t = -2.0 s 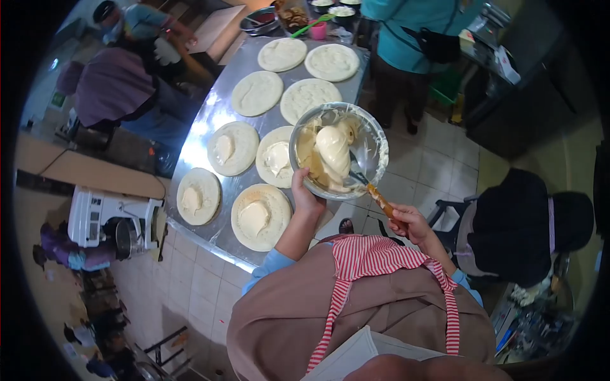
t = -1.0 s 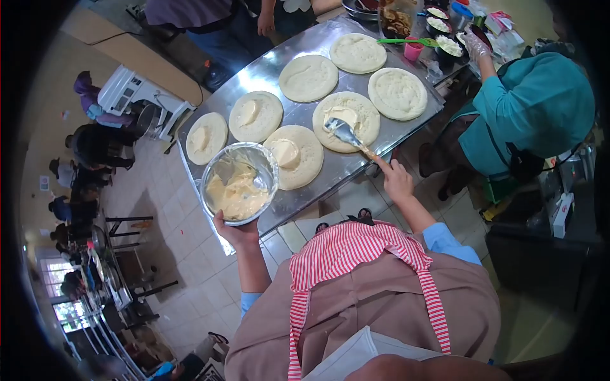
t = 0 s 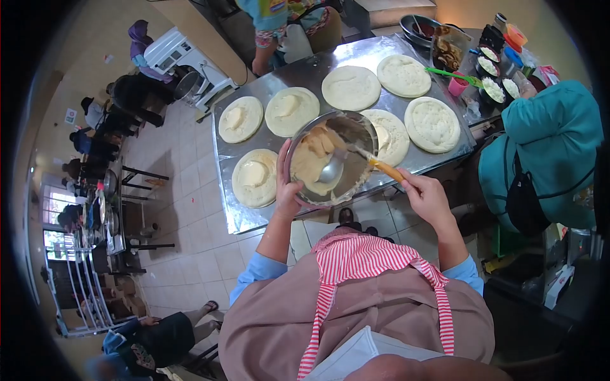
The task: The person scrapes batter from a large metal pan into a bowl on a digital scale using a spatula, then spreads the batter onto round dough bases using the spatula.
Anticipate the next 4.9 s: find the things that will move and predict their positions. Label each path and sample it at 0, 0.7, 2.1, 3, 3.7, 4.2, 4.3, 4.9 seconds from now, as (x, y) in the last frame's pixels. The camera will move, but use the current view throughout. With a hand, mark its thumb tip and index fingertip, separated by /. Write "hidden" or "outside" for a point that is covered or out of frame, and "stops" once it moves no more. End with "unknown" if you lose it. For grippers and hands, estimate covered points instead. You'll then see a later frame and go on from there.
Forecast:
stainless steel mixing bowl: (332, 158) (322, 109) (257, 113) (353, 81) (345, 82) (325, 89) (321, 90) (310, 88)
spatula with orange handle: (372, 160) (343, 140) (356, 111) (381, 108) (371, 100) (414, 85) (419, 88) (406, 97)
left hand: (298, 187)/(289, 144) (294, 119)/(298, 110) (237, 127)/(244, 123) (326, 99)/(311, 75) (318, 91)/(329, 87) unknown
right hand: (404, 184)/(399, 170) (364, 155)/(355, 157) (374, 128)/(370, 117) (414, 123)/(407, 114) (394, 115)/(380, 118) (424, 100)/(422, 97) (426, 104)/(427, 96) (416, 117)/(415, 106)

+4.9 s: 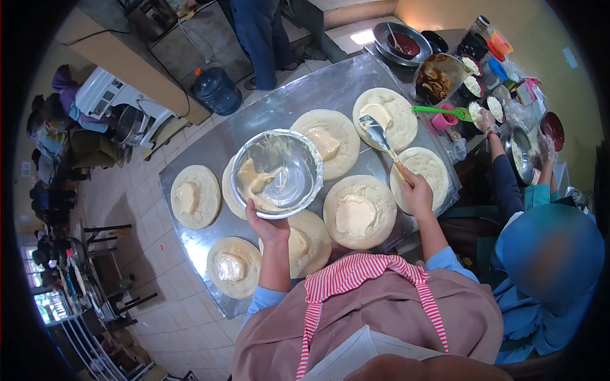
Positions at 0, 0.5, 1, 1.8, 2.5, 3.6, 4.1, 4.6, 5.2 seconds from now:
stainless steel mixing bowl: (276, 173) (276, 170) (301, 189) (316, 195) (339, 188) (377, 176) (358, 181) (294, 183) (259, 185)
spatula with orange handle: (394, 156) (382, 151) (330, 178) (345, 212) (404, 192) (380, 224) (425, 215) (430, 213) (427, 231)
left hand: (249, 201)/(258, 184) (242, 196)/(253, 178) (253, 207)/(268, 189) (286, 221)/(272, 173) (302, 226)/(282, 171) (353, 204)/(328, 161) (315, 192)/(330, 175) (255, 215)/(261, 184) (233, 229)/(236, 196)
right hand: (405, 184)/(405, 168) (409, 178)/(403, 167) (379, 191)/(365, 176) (402, 221)/(386, 207) (447, 225)/(439, 207) (409, 246)/(394, 240) (440, 244)/(426, 237) (435, 240)/(439, 228) (435, 260)/(436, 245)

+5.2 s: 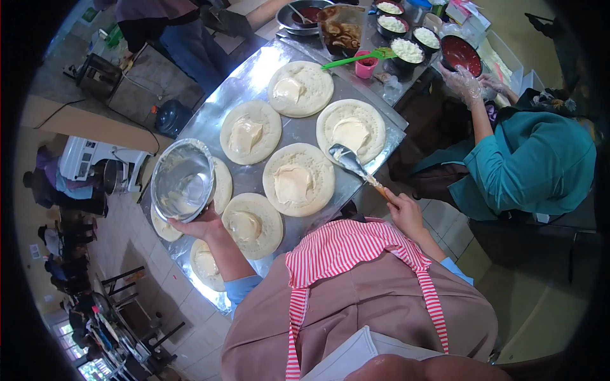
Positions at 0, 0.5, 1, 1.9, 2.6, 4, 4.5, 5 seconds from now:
stainless steel mixing bowl: (183, 181) (177, 193) (163, 276) (199, 354) (185, 346) (178, 352) (177, 344) (182, 336)
spatula with orange handle: (369, 178) (375, 173) (360, 121) (256, 152) (168, 334) (179, 332) (189, 341) (194, 344)
left hand: (168, 218)/(172, 196) (168, 234)/(169, 210) (177, 312)/(167, 291) (221, 376)/(210, 363) (191, 362)/(181, 358) (189, 371)/(179, 358) (196, 363)/(182, 357) (200, 357)/(188, 345)
right hand: (390, 206)/(385, 190) (399, 197)/(395, 183) (388, 148)/(373, 143) (287, 165)/(279, 162) (180, 320)/(167, 326) (186, 323)/(179, 318) (199, 336)/(196, 329) (205, 340)/(211, 338)

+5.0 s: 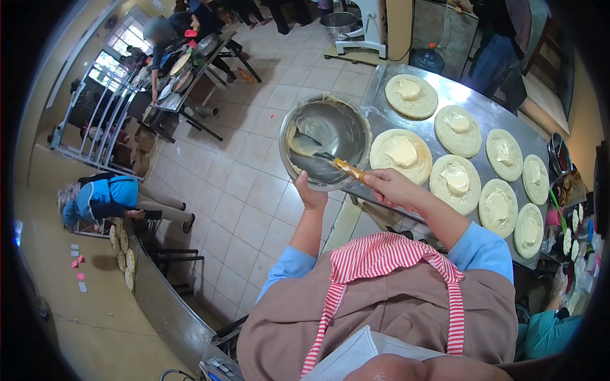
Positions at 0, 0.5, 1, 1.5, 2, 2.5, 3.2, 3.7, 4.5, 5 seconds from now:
stainless steel mixing bowl: (325, 142) (318, 138) (305, 161) (301, 161) (304, 155) (380, 122) (483, 99) (493, 103) (488, 101) (488, 101)
spatula with orange handle: (337, 162) (357, 151) (436, 172) (416, 197) (420, 191) (464, 186) (523, 192) (525, 197) (421, 113) (414, 103)
left hand: (299, 173)/(303, 153) (294, 165)/(302, 148) (277, 182)/(284, 169) (273, 182)/(280, 170) (277, 178)/(288, 167) (343, 133)/(352, 133) (469, 95)/(465, 100) (480, 106)/(467, 104) (386, 103)/(393, 113) (365, 95)/(375, 104)
right hand: (366, 178)/(360, 184) (383, 178)/(374, 171) (445, 202)/(447, 188) (429, 228)/(427, 214) (427, 224)/(428, 209) (462, 215)/(454, 212) (518, 215)/(512, 211) (520, 218)/(515, 213) (433, 131)/(435, 126) (418, 120)/(421, 115)

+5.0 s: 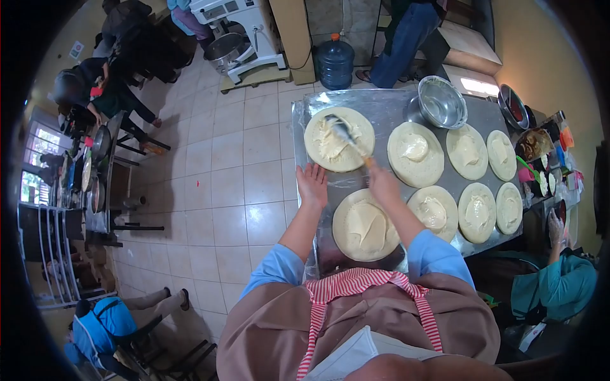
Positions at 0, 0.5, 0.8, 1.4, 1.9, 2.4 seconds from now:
spatula with orange handle: (359, 150) (324, 159) (360, 151) (369, 188) (360, 161) (347, 183)
left hand: (297, 166)/(310, 164) (294, 169)/(305, 165) (291, 169)/(303, 163) (285, 167)/(299, 161) (266, 177)/(277, 168) (238, 213)/(246, 206)
right hand: (373, 173)/(372, 162) (350, 171)/(349, 165) (377, 173)/(374, 161) (393, 208)/(389, 194) (383, 187)/(379, 172) (374, 198)/(367, 185)

